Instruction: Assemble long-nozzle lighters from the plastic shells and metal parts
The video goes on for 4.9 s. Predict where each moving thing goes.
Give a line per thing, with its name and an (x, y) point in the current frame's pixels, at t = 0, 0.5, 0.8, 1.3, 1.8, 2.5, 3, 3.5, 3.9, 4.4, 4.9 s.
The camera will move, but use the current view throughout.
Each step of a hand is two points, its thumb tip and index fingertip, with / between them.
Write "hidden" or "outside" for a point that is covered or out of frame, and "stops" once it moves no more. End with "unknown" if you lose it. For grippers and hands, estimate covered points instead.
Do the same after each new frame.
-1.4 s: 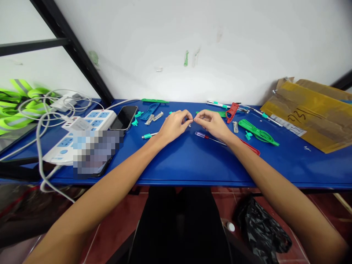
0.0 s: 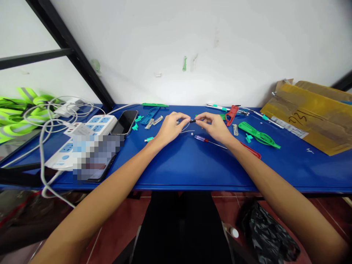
left hand: (189, 120)/(192, 121) (190, 123)/(193, 126) (192, 125)/(194, 127) (192, 124)/(194, 127) (193, 125)/(194, 128) (194, 123)/(196, 125) (195, 126)/(195, 125) (194, 126)/(195, 126) (194, 126)/(197, 126) stops

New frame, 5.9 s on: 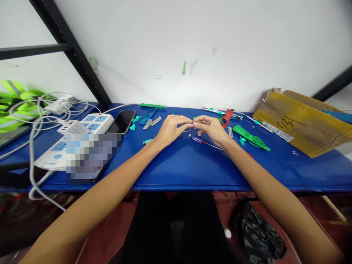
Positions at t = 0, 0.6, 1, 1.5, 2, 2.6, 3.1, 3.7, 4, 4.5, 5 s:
small black piezo igniter: (193, 122) (192, 124) (191, 125) (190, 125) (190, 125) (190, 126) (191, 121) (191, 121) (191, 119) (187, 116) (192, 120)
tiny silver metal cap: (190, 135) (190, 135) (190, 135) (190, 135) (190, 135) (190, 135) (190, 135) (190, 135) (190, 135) (191, 135) (195, 115)
left hand: (193, 124)/(194, 126) (191, 124)/(192, 127) (191, 124)/(191, 127) (192, 123)/(190, 126) (192, 122)/(191, 124) (192, 123)/(191, 125) (193, 126)/(191, 119) (193, 124)/(193, 123) (192, 122)/(191, 120) (188, 119)/(188, 116) (193, 123)/(193, 122)
right hand: (192, 125)/(194, 122) (191, 128)/(192, 124) (190, 127)/(191, 125) (190, 126)/(190, 124) (191, 126)/(190, 122) (191, 126)/(192, 123) (193, 123)/(193, 121) (192, 123)/(194, 121) (193, 122)/(193, 118) (189, 133)/(192, 135) (197, 118)/(196, 115)

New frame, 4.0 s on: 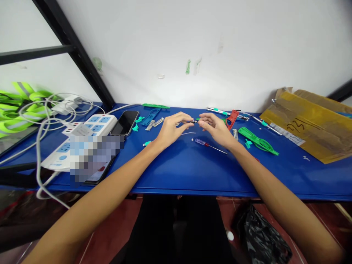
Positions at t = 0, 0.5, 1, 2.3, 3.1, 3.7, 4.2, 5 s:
metal nozzle tube with teal fitting and white wires: (149, 143) (149, 143) (149, 143) (149, 143) (149, 143) (149, 143) (152, 144) (157, 146)
small black piezo igniter: (194, 121) (191, 118) (195, 122) (195, 122) (197, 123) (197, 123) (195, 128) (195, 139)
tiny silver metal cap: (193, 139) (195, 138) (200, 117) (198, 122) hidden hidden hidden hidden
left hand: (195, 124)/(194, 122) (191, 121)/(192, 118) (196, 125)/(196, 124) (195, 124)/(197, 123) (196, 124)/(197, 125) (196, 123)/(196, 125) (193, 128)/(194, 127) (174, 138)/(166, 137)
right hand: (197, 124)/(197, 119) (192, 135)/(195, 137) (200, 121)/(200, 117) (199, 124)/(198, 121) (197, 125)/(197, 123) (197, 124)/(197, 126) (195, 129)/(196, 131) (194, 132)/(193, 131)

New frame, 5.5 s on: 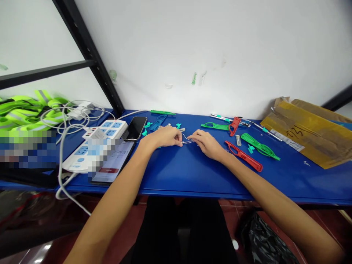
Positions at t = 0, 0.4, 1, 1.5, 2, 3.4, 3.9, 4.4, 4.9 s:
metal nozzle tube with teal fitting and white wires: (168, 146) (169, 139) (174, 140) (176, 140) (177, 141) stops
left hand: (182, 145)/(179, 144) (182, 139)/(180, 139) (185, 141)/(183, 141) (186, 142)/(185, 142) (189, 143)/(186, 142) (189, 143)/(188, 143) stops
right hand: (193, 139)/(186, 139) (195, 136)/(185, 132) (195, 135)/(190, 131) (196, 134)/(193, 133) (196, 135)/(190, 135) (192, 140)/(191, 140) (195, 136)/(191, 134) (195, 136)/(189, 137) (197, 139)/(188, 141)

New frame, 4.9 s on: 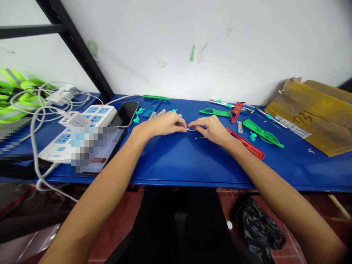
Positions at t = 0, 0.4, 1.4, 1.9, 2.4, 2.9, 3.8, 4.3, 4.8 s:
metal nozzle tube with teal fitting and white wires: (174, 129) (174, 129) (172, 128) (172, 128) (172, 126) (170, 128) (170, 117) stops
left hand: (187, 131)/(187, 132) (186, 131)/(185, 132) (185, 130)/(183, 130) (186, 131)/(183, 130) (187, 122)/(193, 121) (186, 121)/(191, 120) (184, 115)/(187, 116) (184, 118)/(188, 119) (184, 119)/(188, 121)
right hand: (194, 126)/(185, 129) (195, 127)/(186, 129) (194, 126)/(189, 128) (192, 126)/(187, 126) (196, 118)/(191, 107) (202, 124)/(200, 120) (205, 118)/(202, 122) (204, 118)/(200, 120) (205, 119)/(200, 122)

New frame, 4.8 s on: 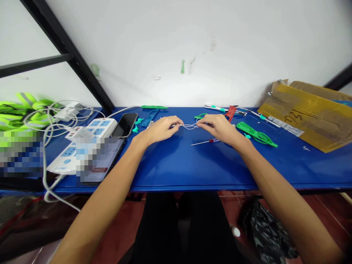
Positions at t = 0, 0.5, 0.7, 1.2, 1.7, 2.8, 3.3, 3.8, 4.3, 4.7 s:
metal nozzle tube with teal fitting and white wires: (167, 125) (167, 126) (167, 126) (168, 128) (167, 127) (167, 126) (166, 130) (166, 133) (162, 134) (157, 136)
left hand: (178, 126)/(183, 127) (179, 128)/(184, 128) (180, 128)/(184, 129) (187, 131)/(188, 131) (189, 126)/(189, 127) (187, 123)/(186, 127) (183, 132)/(183, 135) (191, 129)/(189, 132) (190, 132)/(190, 134) (191, 134)/(192, 137)
right hand: (197, 124)/(194, 128) (198, 123)/(194, 126) (198, 123)/(194, 127) (194, 124)/(191, 126) (191, 125)/(188, 125) (194, 124)/(192, 125) (193, 135)/(193, 136) (195, 140)/(197, 138) (192, 139)/(194, 139) (193, 137)/(194, 138)

